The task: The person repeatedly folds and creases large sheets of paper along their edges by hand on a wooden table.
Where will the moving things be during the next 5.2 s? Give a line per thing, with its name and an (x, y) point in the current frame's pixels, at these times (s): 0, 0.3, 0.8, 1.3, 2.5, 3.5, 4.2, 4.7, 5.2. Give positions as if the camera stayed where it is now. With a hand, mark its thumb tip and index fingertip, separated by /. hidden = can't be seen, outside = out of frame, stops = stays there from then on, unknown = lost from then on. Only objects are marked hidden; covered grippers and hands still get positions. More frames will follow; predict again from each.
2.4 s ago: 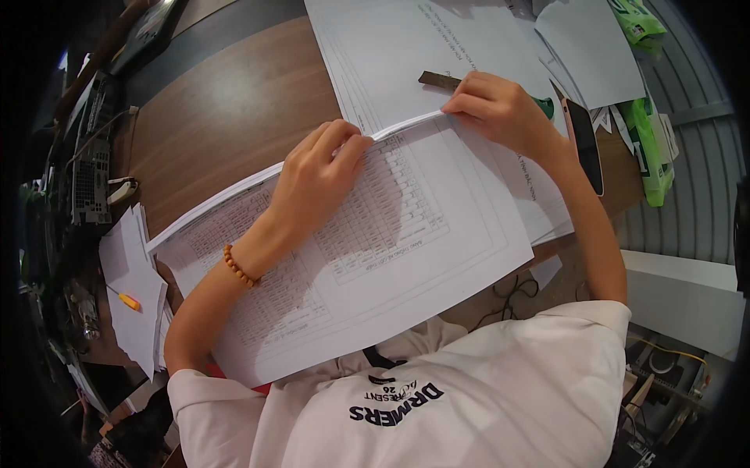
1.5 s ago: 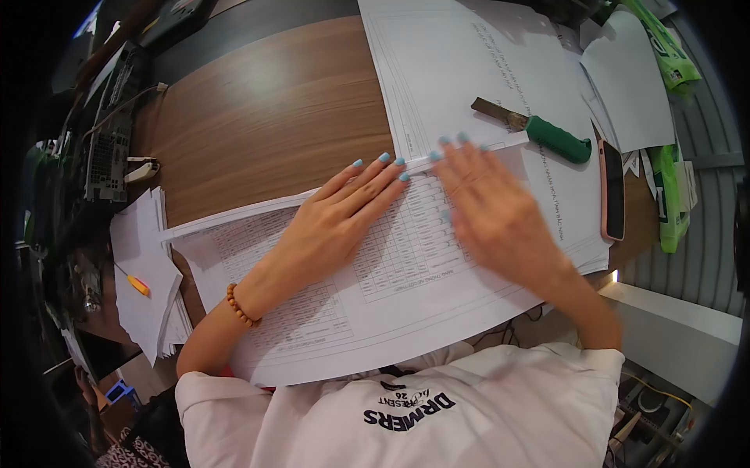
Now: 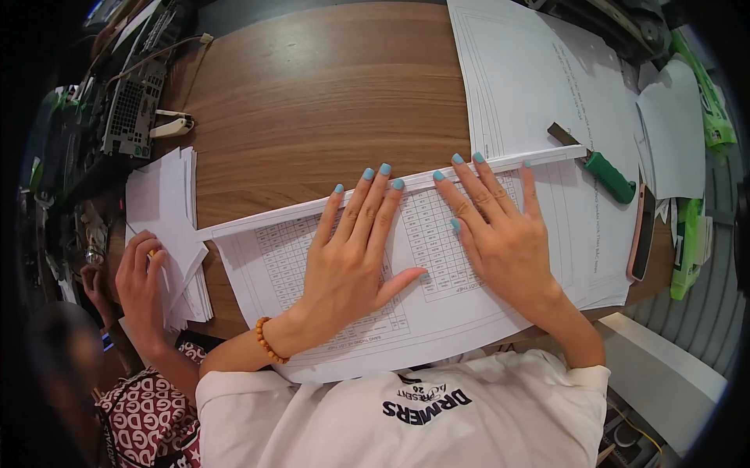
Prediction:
large white printed paper sheet with pleated edge: (401, 267) (401, 267) (391, 284) (401, 265) (406, 241) (379, 262) (389, 265) (402, 270) (408, 276)
left hand: (420, 272)/(393, 188) (421, 271)/(394, 191) (267, 231)/(278, 198) (265, 200)/(263, 187) (250, 186)/(258, 179) (236, 215)/(236, 194) (320, 238)/(289, 174) (295, 215)/(284, 174) (389, 182)/(396, 170)
right hand: (462, 223)/(443, 179) (465, 217)/(442, 180) (454, 214)/(440, 179) (364, 169)/(356, 163) (323, 157)/(318, 154) (319, 188)/(313, 181) (374, 237)/(381, 173) (465, 189)/(449, 138) (449, 187)/(441, 155)

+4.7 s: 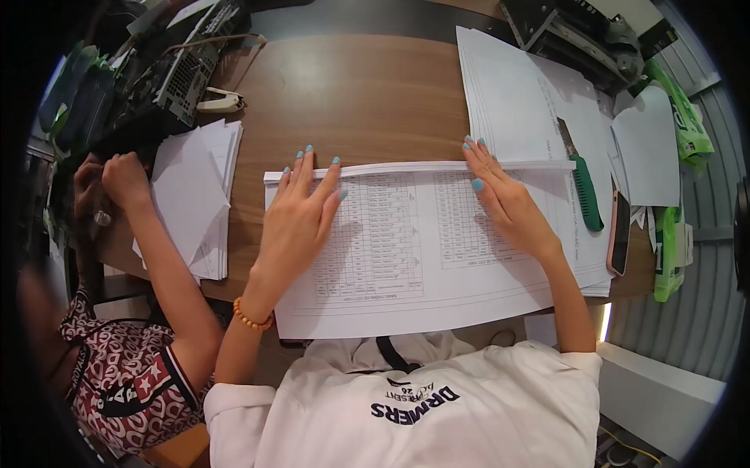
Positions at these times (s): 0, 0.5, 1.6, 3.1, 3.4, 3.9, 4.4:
large white printed paper sheet with pleated edge: (428, 248) (433, 254) (422, 227) (393, 203) (402, 203) (455, 215) (453, 218)
left hand: (338, 198)/(332, 164) (421, 176)/(427, 168) (401, 305)/(411, 298) (371, 279)/(384, 265) (422, 288)/(432, 274) (432, 283)/(447, 281) (471, 310)/(482, 271)
right hand: (479, 185)/(467, 146) (468, 181)/(464, 156) (465, 304)/(460, 290) (448, 269)/(455, 265) (449, 268)/(456, 264) (510, 277)/(512, 268) (507, 270)/(524, 257)

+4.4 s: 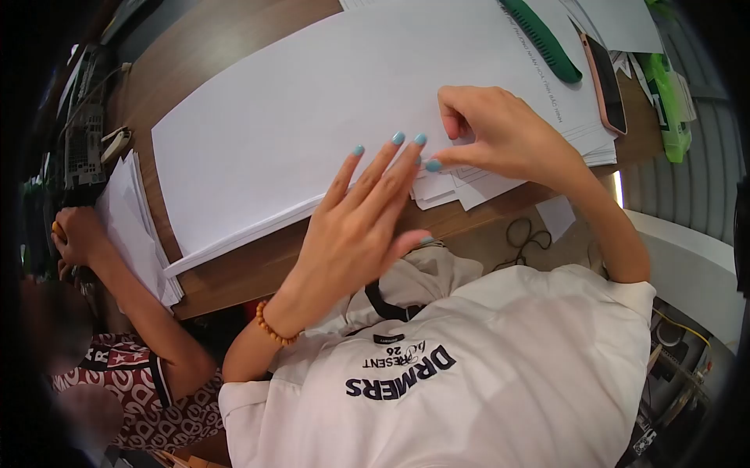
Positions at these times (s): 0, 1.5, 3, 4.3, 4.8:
large white printed paper sheet with pleated edge: (334, 117) (368, 107) (322, 46) (363, 80) (366, 70)
left hand: (410, 224)/(401, 168) (415, 151)/(447, 128) (414, 30)/(417, 5) (425, 152)/(434, 140) (430, 131)/(424, 129)
right hand: (445, 155)/(463, 131) (512, 144)/(509, 121) (499, 22)/outside (500, 155)/(499, 143) (501, 141)/(504, 132)

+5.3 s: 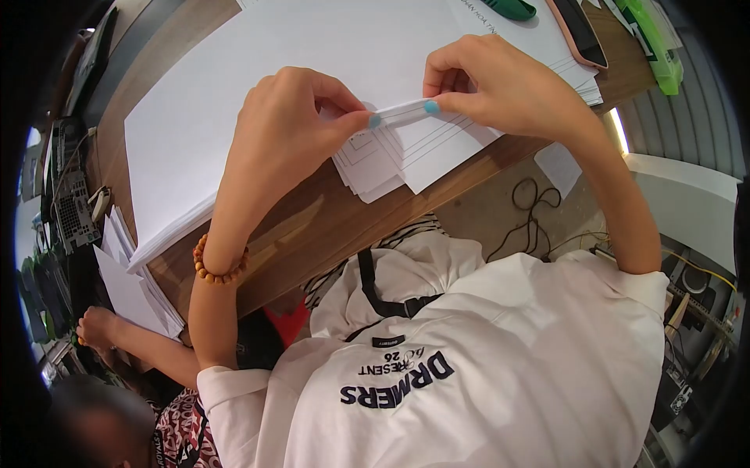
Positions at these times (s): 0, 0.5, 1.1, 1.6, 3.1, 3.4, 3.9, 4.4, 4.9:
large white printed paper sheet with pleated edge: (281, 82) (288, 84) (295, 93) (244, 103) (256, 74) (258, 78) (262, 82) (248, 81) (228, 84)
left hand: (361, 117)/(347, 113) (360, 119)/(348, 114) (401, 152)/(421, 102) (357, 140)/(373, 87) (298, 121)/(291, 114) (295, 131)/(274, 132) (284, 126)/(242, 134) (252, 120)/(218, 134) (223, 124)/(204, 112)
right hand: (439, 105)/(446, 95) (447, 91)/(455, 84) (482, 86)/(510, 59) (443, 137)/(417, 116) (354, 99)/(356, 87) (359, 101)/(366, 91) (353, 101)/(369, 90) (355, 102)/(368, 89) (281, 178)/(252, 142)

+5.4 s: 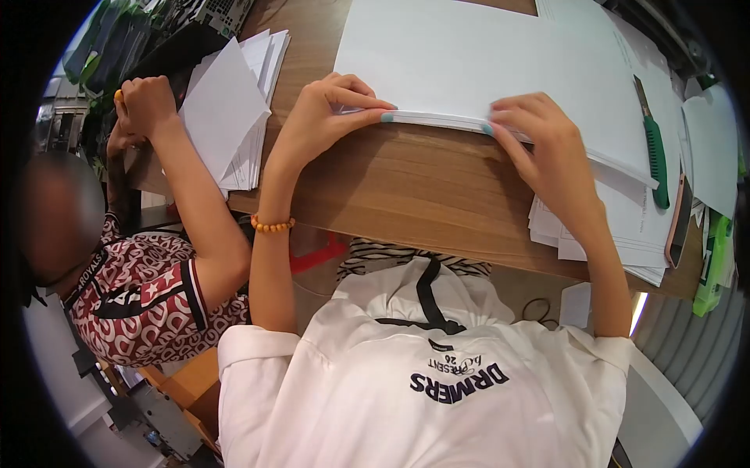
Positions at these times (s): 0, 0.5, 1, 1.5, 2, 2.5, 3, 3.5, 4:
large white printed paper sheet with pleated edge: (498, 68) (493, 71) (484, 64) (480, 56) (479, 54) (560, 78) (447, 135) (454, 141) (450, 145)
left hand: (381, 116)/(389, 104) (386, 121)/(369, 110) (385, 117)/(388, 92) (337, 133)/(306, 96) (393, 108)/(394, 93) outside (410, 46)/(401, 45) (461, 67)/(471, 60) (449, 61)/(451, 55)
right hand: (500, 126)/(501, 119) (457, 118)/(468, 119) (459, 117)/(460, 106) (472, 128)/(433, 112) (453, 113)/(425, 97) (679, 69)/(636, 25) (472, 60)/(467, 55) (484, 81)/(474, 71) (511, 73)/(506, 65)

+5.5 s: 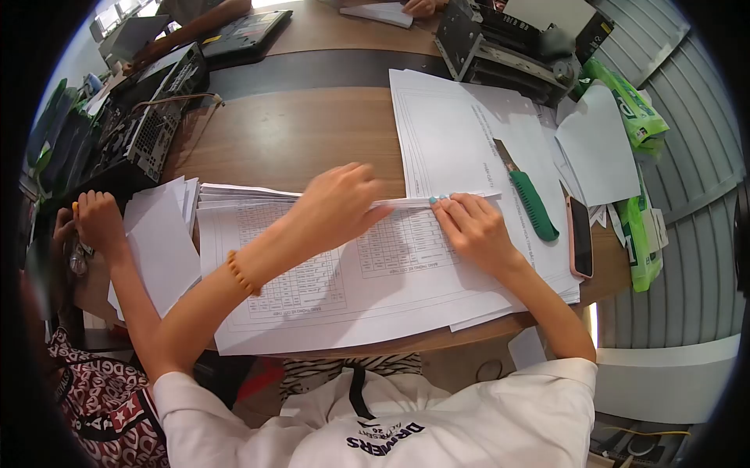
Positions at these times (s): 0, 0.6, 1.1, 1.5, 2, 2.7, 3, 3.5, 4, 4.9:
large white printed paper sheet with pleated edge: (355, 271) (373, 273) (364, 279) (364, 278) (371, 278) (386, 282) (386, 294) (402, 289) (402, 294) (395, 299)
left hand: (379, 218)/(375, 205) (420, 206)/(420, 202) (425, 217)/(424, 204) (425, 208)/(426, 203) (440, 206)/(438, 203) (429, 208)/(419, 207) (423, 225)/(409, 222) (389, 235)/(378, 225) (336, 238)/(342, 227) (298, 256)/(310, 242)
right hand: (447, 216)/(443, 208) (464, 204)/(461, 193) (459, 209)/(456, 203) (459, 205)/(457, 202) (479, 198)/(476, 197) (501, 194)/(504, 196) (504, 191)/(509, 199) (462, 220)/(453, 187) (411, 223)/(394, 217) (382, 237)/(372, 232)

